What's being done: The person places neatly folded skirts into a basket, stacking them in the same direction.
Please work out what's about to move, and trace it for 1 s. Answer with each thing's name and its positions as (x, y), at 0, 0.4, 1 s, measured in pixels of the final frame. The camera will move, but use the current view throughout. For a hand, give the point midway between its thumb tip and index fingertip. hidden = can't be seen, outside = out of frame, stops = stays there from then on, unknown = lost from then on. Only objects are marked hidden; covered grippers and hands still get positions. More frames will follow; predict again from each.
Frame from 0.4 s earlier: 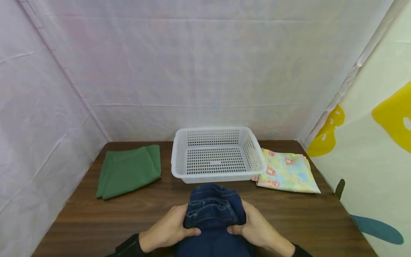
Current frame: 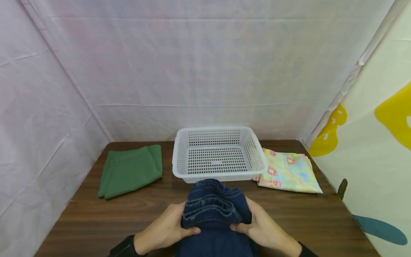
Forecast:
folded blue denim skirt: (215, 225) (217, 210) (219, 180)
left hand: (201, 214) (200, 197) (189, 164)
right hand: (227, 210) (232, 188) (240, 156)

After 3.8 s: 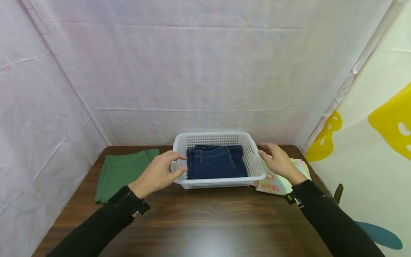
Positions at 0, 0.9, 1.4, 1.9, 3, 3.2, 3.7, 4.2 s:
folded pastel floral skirt: (283, 178) (284, 177) (286, 183) (286, 191) (276, 215) (268, 216) (249, 216) (231, 217)
left hand: (186, 165) (209, 196) (225, 207) (240, 215) (254, 224) (246, 224) (226, 223) (208, 225)
right hand: (257, 149) (267, 176) (268, 181) (270, 185) (259, 209) (252, 211) (237, 213) (221, 216)

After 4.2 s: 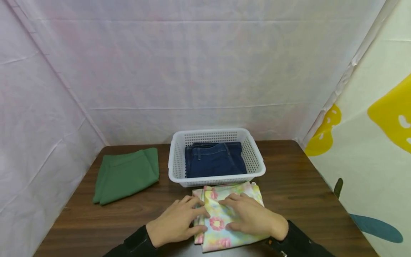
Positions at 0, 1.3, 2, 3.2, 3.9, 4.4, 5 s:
folded pastel floral skirt: (230, 216) (216, 217) (215, 217) (216, 217) (219, 218) (220, 216) (223, 213)
left hand: (207, 223) (184, 209) (185, 206) (198, 202) (199, 204) (199, 202) (201, 196)
right hand: (220, 214) (226, 202) (240, 200) (226, 202) (228, 199) (229, 196) (233, 191)

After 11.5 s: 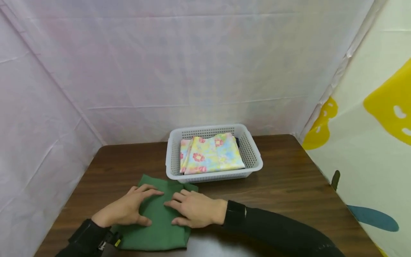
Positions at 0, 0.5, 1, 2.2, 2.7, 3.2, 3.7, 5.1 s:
folded green skirt: (158, 214) (183, 217) (203, 216) (213, 215) (213, 216) (212, 215) (212, 215) (216, 211)
left hand: (157, 206) (170, 203) (187, 202) (186, 203) (190, 201) (194, 202) (200, 201) (203, 197)
right hand: (168, 214) (191, 206) (209, 201) (238, 190) (235, 196) (231, 197) (223, 195) (228, 187)

